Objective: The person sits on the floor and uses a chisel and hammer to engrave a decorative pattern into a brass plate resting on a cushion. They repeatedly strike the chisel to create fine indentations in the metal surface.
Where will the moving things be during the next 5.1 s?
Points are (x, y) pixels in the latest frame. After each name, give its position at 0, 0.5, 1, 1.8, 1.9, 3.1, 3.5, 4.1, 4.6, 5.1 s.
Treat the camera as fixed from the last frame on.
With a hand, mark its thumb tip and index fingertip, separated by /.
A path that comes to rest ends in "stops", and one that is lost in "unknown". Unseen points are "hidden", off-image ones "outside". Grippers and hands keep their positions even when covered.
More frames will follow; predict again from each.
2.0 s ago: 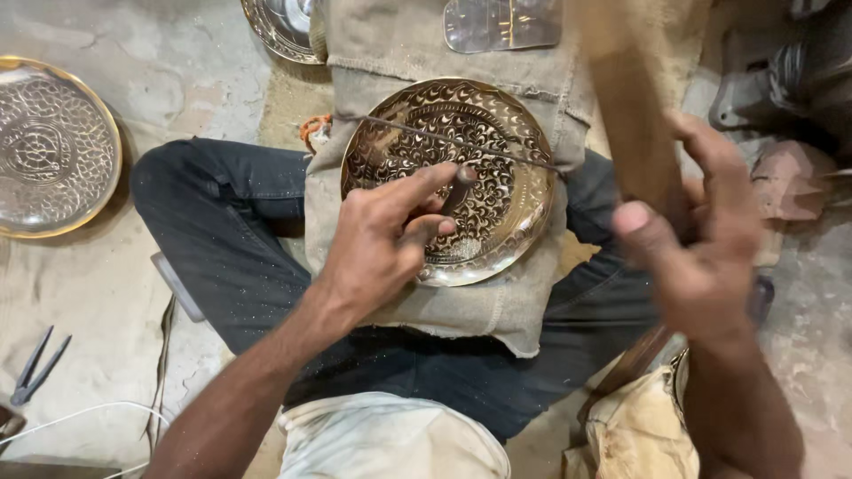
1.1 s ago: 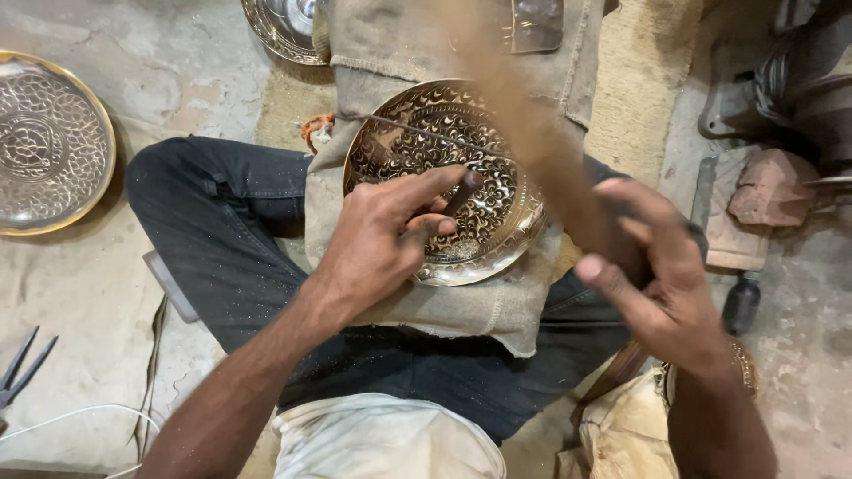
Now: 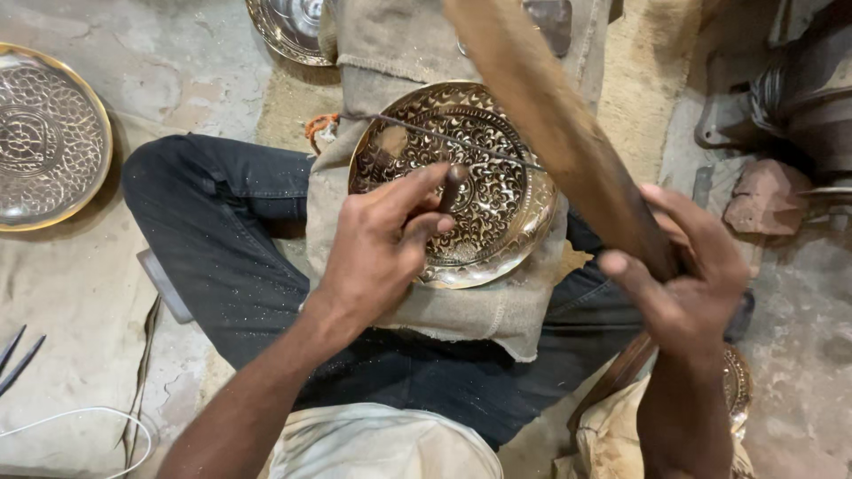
dark metal chisel: (450, 194) (502, 153) (473, 181) (423, 207) (423, 204) (370, 199) (360, 180) (362, 182) (371, 189) (383, 205)
long wooden mallet stick: (566, 133) (641, 25) (716, 33) (527, 183) (533, 130) (396, 124) (481, 84) (447, 93) (477, 79) (557, 112)
left hand: (433, 210)/(456, 162) (465, 185)/(498, 127) (442, 203)/(482, 136) (386, 230)/(430, 180) (374, 238)/(418, 187) (357, 208)/(380, 151) (349, 210)/(355, 129) (340, 210)/(357, 142) (348, 219)/(367, 157) (356, 237)/(378, 173)
right hand: (606, 249)/(656, 188) (669, 139)/(690, 56) (697, 182)/(745, 83) (628, 266)/(625, 188) (623, 242)/(643, 156) (546, 208)/(559, 62) (599, 203)/(624, 67) (576, 216)/(585, 99) (577, 234)/(614, 103) (595, 259)/(643, 137)

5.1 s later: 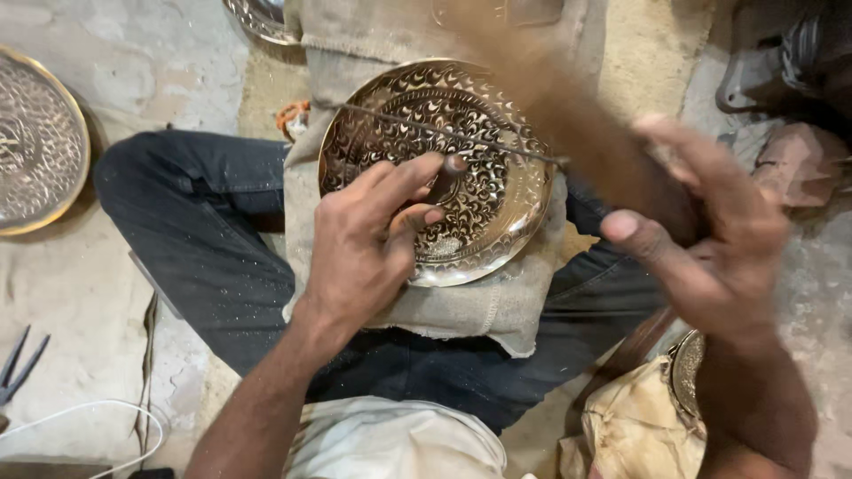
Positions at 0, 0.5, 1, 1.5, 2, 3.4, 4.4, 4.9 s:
dark metal chisel: (445, 184) (458, 185) (461, 183) (465, 184) (466, 188) (490, 175) (494, 176) (500, 173)
long wooden mallet stick: (572, 117) (553, 118) (521, 141) (632, 115) (511, 153) (560, 111) (570, 118) (602, 115)
left hand: (424, 207)/(442, 161) (436, 204)/(466, 156) (445, 206)/(458, 164) (456, 208)/(474, 153) (439, 206)/(479, 162) (473, 193)/(498, 155) (483, 194)/(511, 140) (478, 195)/(510, 144)
right hand: (597, 217)/(630, 134) (599, 228)/(656, 165) (624, 229)/(659, 176) (616, 230)/(663, 159) (611, 248)/(650, 172) (641, 230)/(680, 157) (669, 229)/(722, 156) (653, 231)/(701, 150)

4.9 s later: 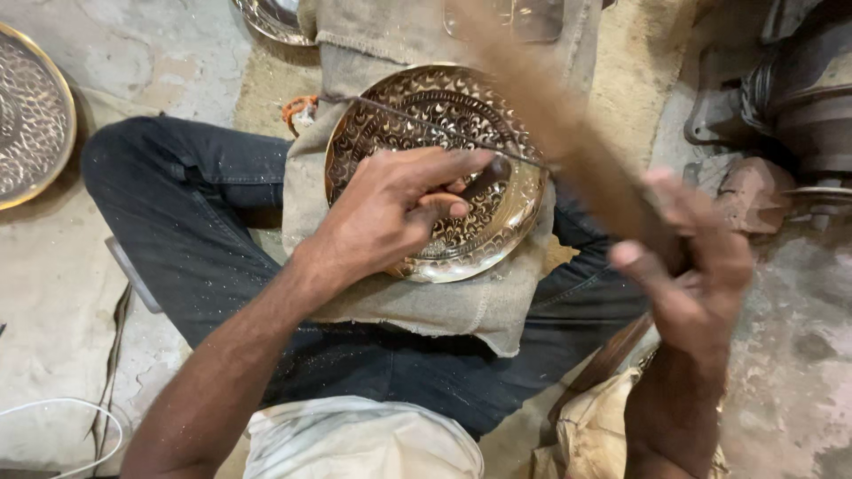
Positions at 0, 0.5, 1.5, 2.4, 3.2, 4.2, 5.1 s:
dark metal chisel: (481, 184) (467, 182) (470, 180) (459, 173) (466, 164) (459, 154) (461, 154)
long wooden mallet stick: (572, 137) (549, 138) (641, 119) (629, 126) (531, 123) (618, 52) (561, 105)
left hand: (460, 203)/(490, 158) (455, 204)/(473, 156) (454, 200)/(477, 151) (447, 191)/(479, 147) (450, 186)/(475, 136) (442, 169)/(474, 128) (442, 174)/(471, 132)
right hand: (615, 242)/(656, 173) (613, 252)/(647, 187) (639, 212)/(686, 142) (636, 258)/(700, 197) (593, 229)/(632, 167) (599, 217)/(631, 155) (603, 217)/(636, 149)

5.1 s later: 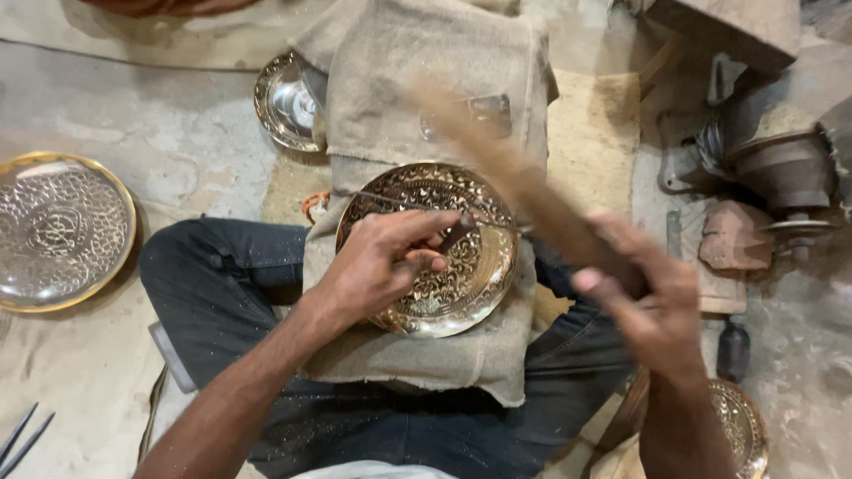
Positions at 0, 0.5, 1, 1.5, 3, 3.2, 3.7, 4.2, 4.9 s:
dark metal chisel: (454, 236) (447, 243) (436, 244) (441, 244) (416, 265) stops
long wooden mallet stick: (530, 190) (502, 214) (485, 209) (524, 211) (462, 239) (461, 245) (481, 220) (468, 224) (524, 196)
left hand: (440, 253)/(461, 217) (437, 261)/(452, 226) (418, 263)/(445, 219) (437, 268)/(446, 229) (413, 283)/(427, 243) (413, 282)/(426, 257) (410, 279)/(425, 245) (411, 288)/(422, 247) (412, 288)/(425, 244)
right hand: (580, 277)/(598, 219) (557, 295)/(567, 236) (570, 270)/(576, 218) (572, 290)/(584, 228) (526, 311)/(540, 254) (525, 314)/(541, 250) (538, 310)/(550, 252) (525, 315)/(536, 253) (531, 307)/(546, 247)

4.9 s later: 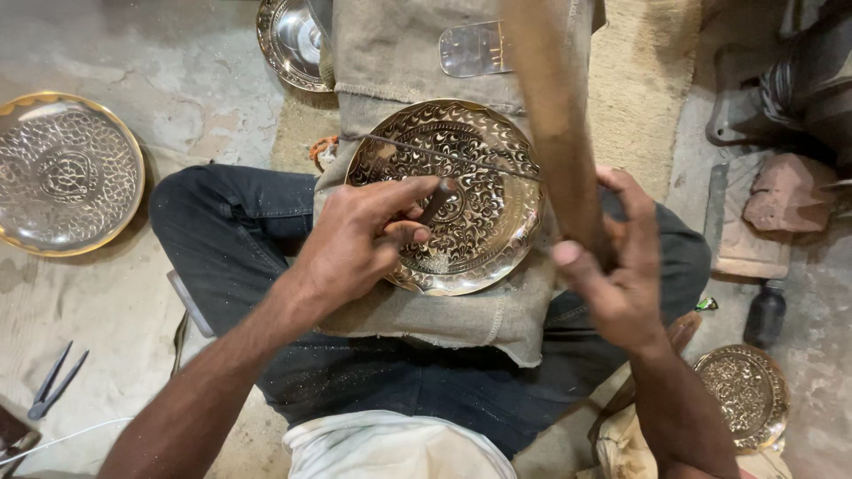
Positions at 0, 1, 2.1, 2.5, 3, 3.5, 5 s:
dark metal chisel: (435, 205) (433, 208) (434, 209) (436, 208) (436, 210) (431, 220) (169, 201)
long wooden mallet stick: (559, 126) (537, 131) (574, 145) (516, 148) (534, 150) (484, 197) (640, 86)
left hand: (429, 229)/(444, 181) (427, 236)/(437, 184) (425, 234)/(437, 187) (426, 235)/(440, 184) (425, 236)/(440, 191) (427, 238)/(443, 204) (191, 216)/(170, 191)
right hand: (558, 251)/(580, 187) (582, 238)/(617, 172) (564, 246)/(577, 174) (568, 253)/(587, 187) (561, 252)/(586, 180) (563, 287)/(574, 217) (563, 204)/(604, 174)

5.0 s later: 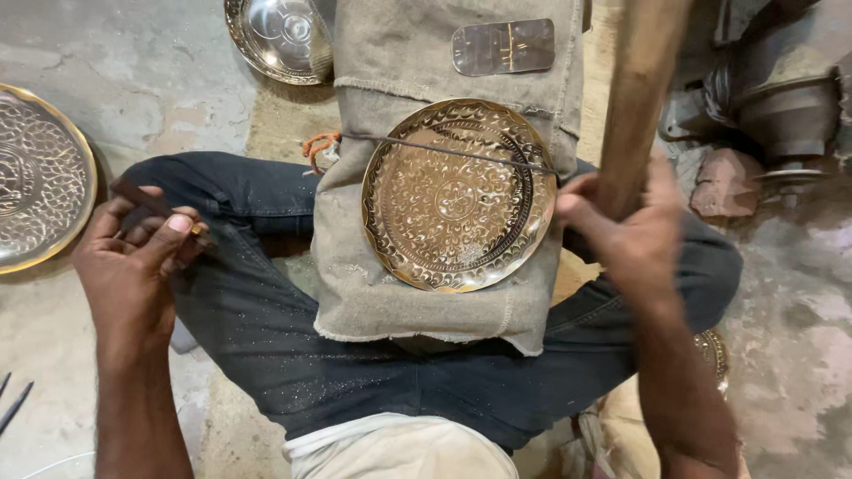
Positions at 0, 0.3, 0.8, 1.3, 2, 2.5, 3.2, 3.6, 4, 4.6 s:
dark metal chisel: (154, 205) (123, 195) (135, 146) (209, 121) (331, 166) (474, 217) stops
long wooden mallet stick: (642, 93) (789, 214) (785, 190) (685, 129) (592, 165) (572, 153) (585, 163) (518, 186) (611, 158) (523, 188)
left hand: (182, 221)/(154, 194) (158, 207)/(125, 185) (174, 156)/(135, 149) (296, 146)/(233, 106) (363, 201)/(360, 174) (462, 235)/(493, 199) (451, 221)/(481, 191) (450, 222)/(482, 197) (454, 226)/(486, 196) (464, 225)/(497, 197)
right hand: (571, 200)/(607, 172) (688, 278)/(729, 215) (709, 253)/(760, 188) (624, 252)/(671, 170) (583, 239)/(611, 197) (568, 261)/(597, 215) (598, 251)/(630, 191) (572, 262)/(598, 199) (587, 260)/(614, 207) (576, 264)/(598, 204)

